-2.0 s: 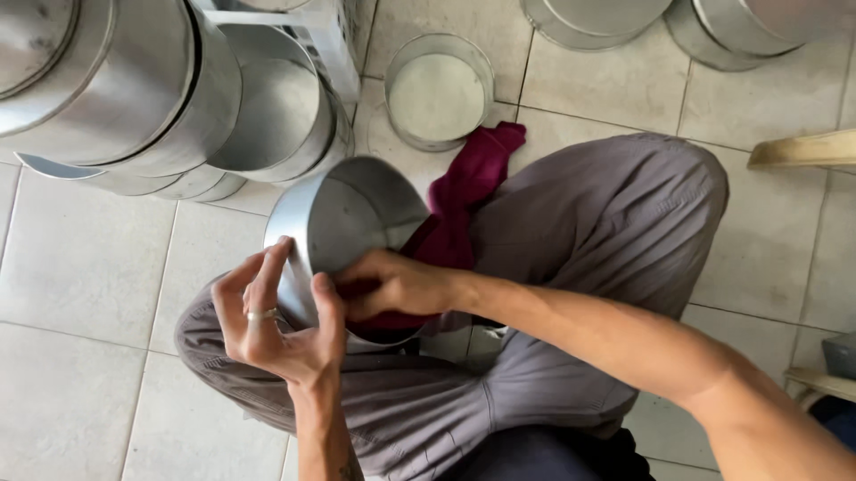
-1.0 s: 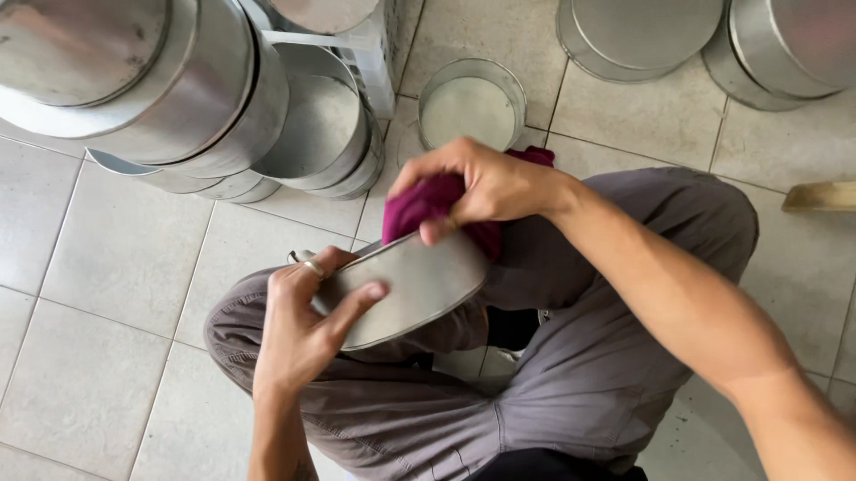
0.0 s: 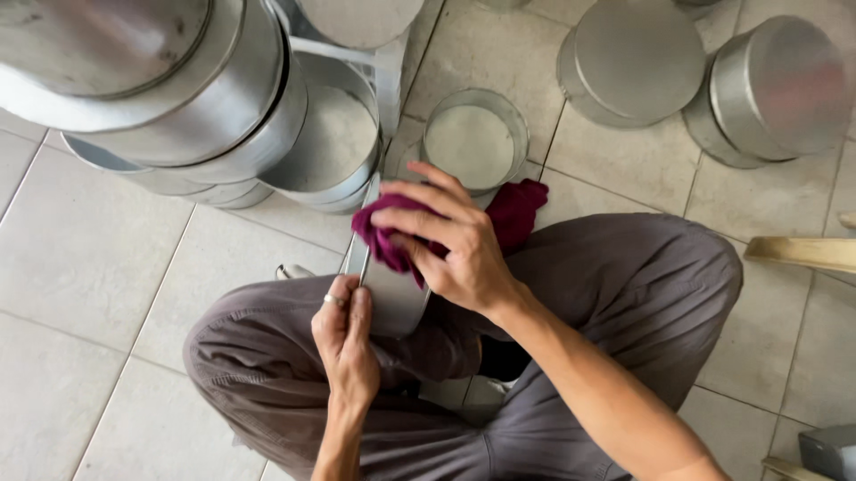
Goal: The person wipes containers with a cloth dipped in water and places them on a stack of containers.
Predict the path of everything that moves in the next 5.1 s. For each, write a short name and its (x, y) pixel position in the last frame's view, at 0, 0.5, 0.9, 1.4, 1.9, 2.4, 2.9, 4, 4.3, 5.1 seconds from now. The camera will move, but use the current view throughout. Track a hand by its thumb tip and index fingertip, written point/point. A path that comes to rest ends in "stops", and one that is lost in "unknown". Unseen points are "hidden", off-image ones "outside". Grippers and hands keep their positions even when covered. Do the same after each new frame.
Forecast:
deep round metal pan: (395, 267) (398, 268) (400, 271) (418, 269) (424, 289) (437, 304) (455, 283) (439, 275) (431, 271) (408, 265)
magenta cloth: (408, 234) (436, 215) (441, 236) (459, 198) (479, 246) (487, 253) (514, 207) (477, 218) (470, 202) (509, 225)
left hand: (361, 295)/(372, 306) (377, 316)/(391, 329) (383, 308)/(396, 315) (393, 325)/(402, 350) (446, 304)/(418, 343) (433, 314)/(441, 313) (416, 340)/(418, 331) (405, 297)/(397, 337) (384, 305)/(369, 346) (319, 267)/(331, 262)
right hand: (390, 242)/(378, 222) (404, 215)/(410, 199) (410, 240)/(406, 225) (452, 191)/(443, 183) (470, 246)/(458, 239) (463, 287)/(453, 276) (516, 210)/(508, 191) (466, 253)/(436, 233) (468, 196)/(440, 191) (494, 237)/(505, 213)

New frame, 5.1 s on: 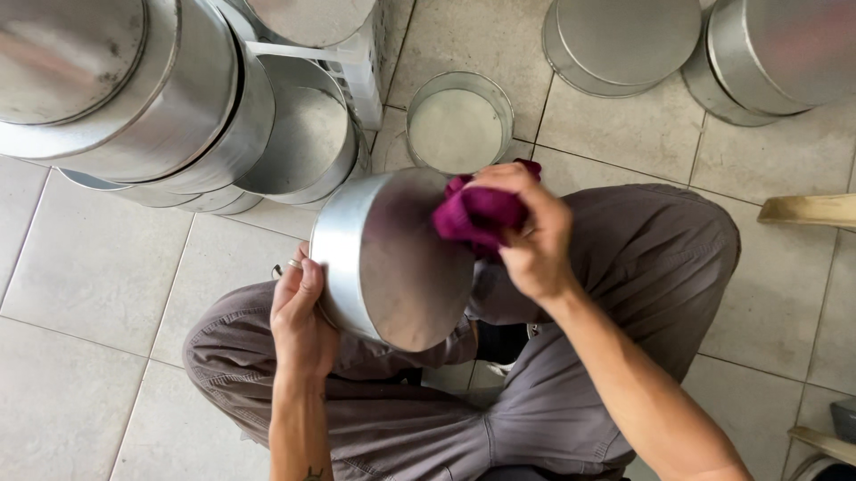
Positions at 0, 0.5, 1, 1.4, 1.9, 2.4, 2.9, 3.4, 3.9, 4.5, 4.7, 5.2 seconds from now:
deep round metal pan: (395, 259) (402, 272) (405, 274) (421, 281) (427, 290) (425, 299) (415, 291) (353, 267) (345, 290) (338, 292) (391, 289) (414, 307)
magenta cloth: (479, 214) (485, 212) (488, 210) (510, 194) (511, 191) (499, 194) (493, 203) (488, 201) (480, 223) (474, 220) (486, 211) (483, 203)
left hand: (304, 267)/(318, 261) (331, 277)/(342, 266) (359, 280)/(361, 261) (372, 305)/(356, 280) (387, 311)/(369, 279) (393, 317)/(400, 329) (367, 310)/(369, 326) (276, 351)/(274, 320) (263, 373)/(279, 316) (259, 381)/(257, 326) (348, 342)/(354, 329) (425, 418)/(349, 354)
right hand: (465, 227)/(474, 202) (409, 230)/(393, 200) (412, 266)/(382, 231) (430, 211)/(406, 219) (401, 217)/(389, 229) (416, 259)/(388, 265) (405, 213)/(383, 230) (466, 208)/(440, 210) (441, 245)/(409, 225) (422, 232)/(394, 215) (394, 269)/(360, 243) (456, 183)/(427, 181)

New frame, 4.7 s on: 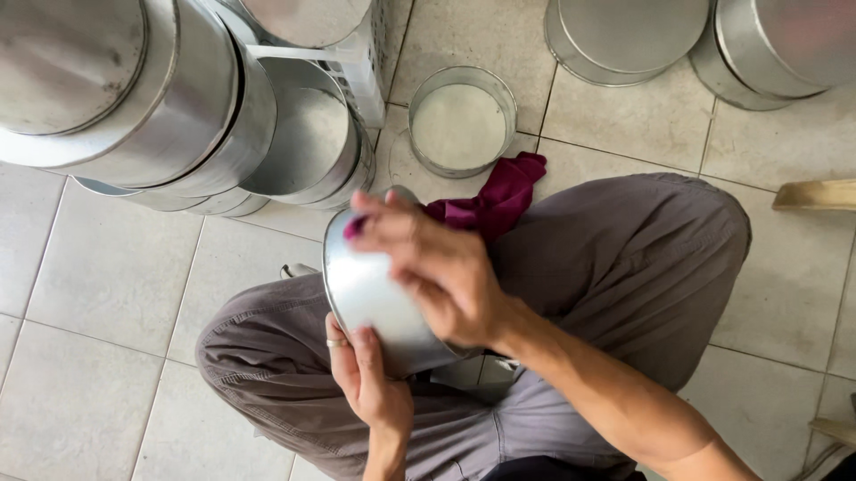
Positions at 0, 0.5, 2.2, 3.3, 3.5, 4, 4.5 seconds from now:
deep round metal pan: (395, 287) (418, 305) outside stops
magenta cloth: (484, 207) (483, 200) (448, 239) (664, 128) (621, 151) (600, 150) (604, 151)
wide shallow round metal pan: (626, 33) (626, 33) (626, 33) (626, 33) (626, 33) (630, 10) (627, 11)
left hand: (355, 340)/(361, 328) (433, 414)/(356, 352) (280, 259)/(240, 181) (525, 240)/(525, 232) (560, 248)/(557, 239) (580, 74)/(549, 33) (573, 43)/(540, 33)
right hand: (395, 268)/(362, 243) (456, 180)/(428, 180) (488, 196)/(478, 201) (737, 73)/(741, 58) (695, 73)/(700, 80) (647, 67)/(660, 73) (628, 80)/(651, 83)

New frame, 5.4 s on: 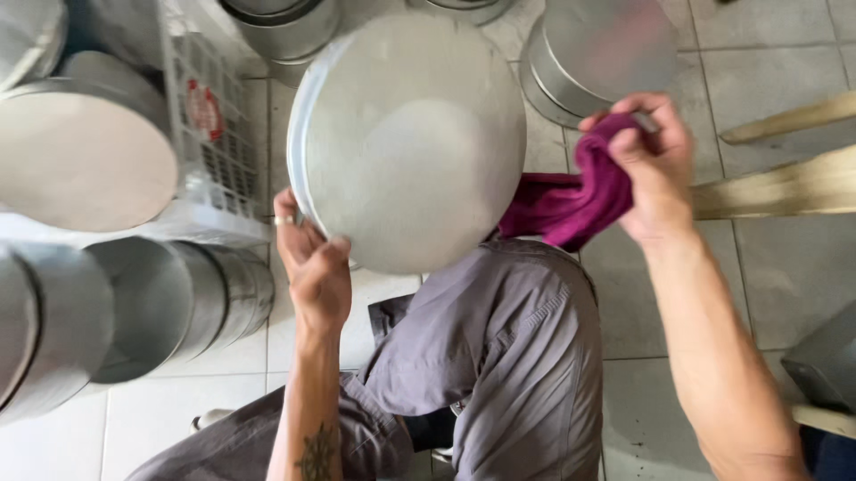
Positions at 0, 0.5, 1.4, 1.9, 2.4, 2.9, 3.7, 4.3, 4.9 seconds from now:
magenta cloth: (578, 194) (395, 294) (280, 397) (254, 430) (315, 319) (347, 287) (343, 255) (272, 333) (256, 374)
wide shallow round metal pan: (407, 144) (266, 367) (255, 373) (254, 376) (138, 429) (166, 409) (221, 373) (241, 381) (229, 376)
left hand: (345, 248)/(308, 201) (224, 460)/(200, 403) (222, 426)/(235, 404) (247, 427)/(246, 404) outside (217, 460)/(232, 475) (256, 423)/(265, 421) (278, 420)/(278, 413) (220, 384)/(246, 357)
right hand: (617, 136)/(614, 113) (392, 300)/(416, 198) (230, 459)/(210, 459) outside (344, 266)/(316, 251) (342, 214)/(336, 222) (383, 173)/(363, 180) (220, 343)/(226, 329) (234, 428)/(231, 403)

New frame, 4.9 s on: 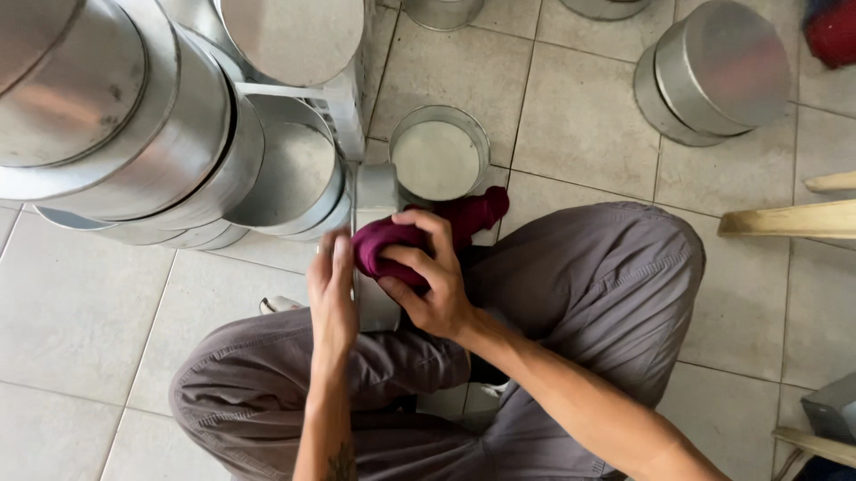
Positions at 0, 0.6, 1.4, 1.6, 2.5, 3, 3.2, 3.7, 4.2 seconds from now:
magenta cloth: (415, 240) (441, 266) (456, 231) (457, 240) (435, 216) (405, 253) (412, 237) (442, 212) (450, 344)
wide shallow round metal pan: (379, 240) (361, 273) (367, 307) (361, 314) hidden hidden hidden (397, 333) (402, 309)
left hand: (354, 251)/(361, 243) (326, 325)/(322, 291) (337, 376)/(302, 354) (321, 400)/(290, 371) unknown
right hand: (384, 282)/(384, 260) (432, 342)/(423, 326) (429, 276)/(416, 267) (421, 272)/(409, 266) (419, 218)/(390, 200) (391, 268)/(368, 267) (385, 199)/(377, 193) (439, 209)/(426, 222) (456, 429)/(417, 395)

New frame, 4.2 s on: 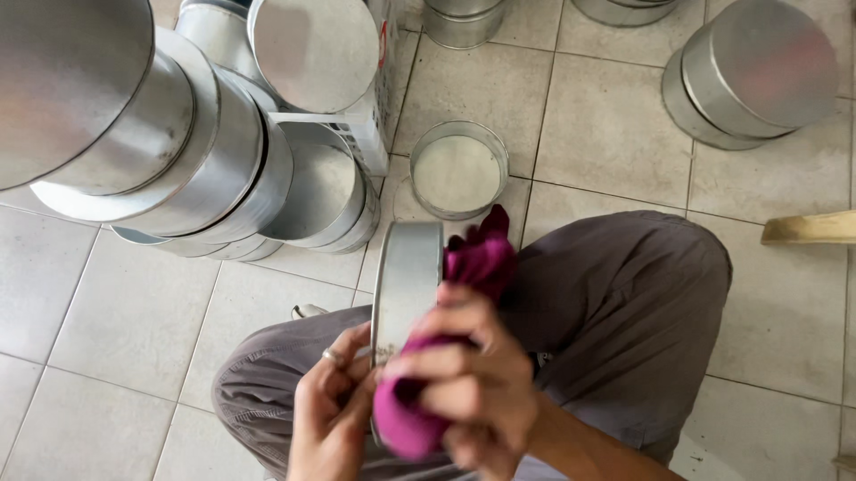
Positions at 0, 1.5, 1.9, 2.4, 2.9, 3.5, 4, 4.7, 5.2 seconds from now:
magenta cloth: (439, 347) (440, 254) (463, 266) (461, 303) (443, 295) (444, 253) (422, 240) (445, 264) (452, 310)
wide shallow round metal pan: (407, 314) (363, 342) (329, 328) (365, 340) (368, 339) (360, 348) (372, 349) (292, 321) (297, 265)
left hand: (393, 378)/(382, 323) (295, 425)/(309, 415) (272, 424)/(274, 399) (297, 451)/(310, 439) (301, 435)/(315, 420) (304, 451)/(323, 446) (338, 453)/(348, 430) (328, 463)/(320, 447) (343, 418)/(341, 381)
right hand: (439, 426)/(408, 394) (424, 229)/(417, 229) (446, 248)/(454, 245) (446, 354)/(445, 351) (415, 361)/(419, 361) (406, 269)/(402, 258) (397, 271)/(380, 257) (393, 272)/(386, 273) (446, 372)/(451, 350)

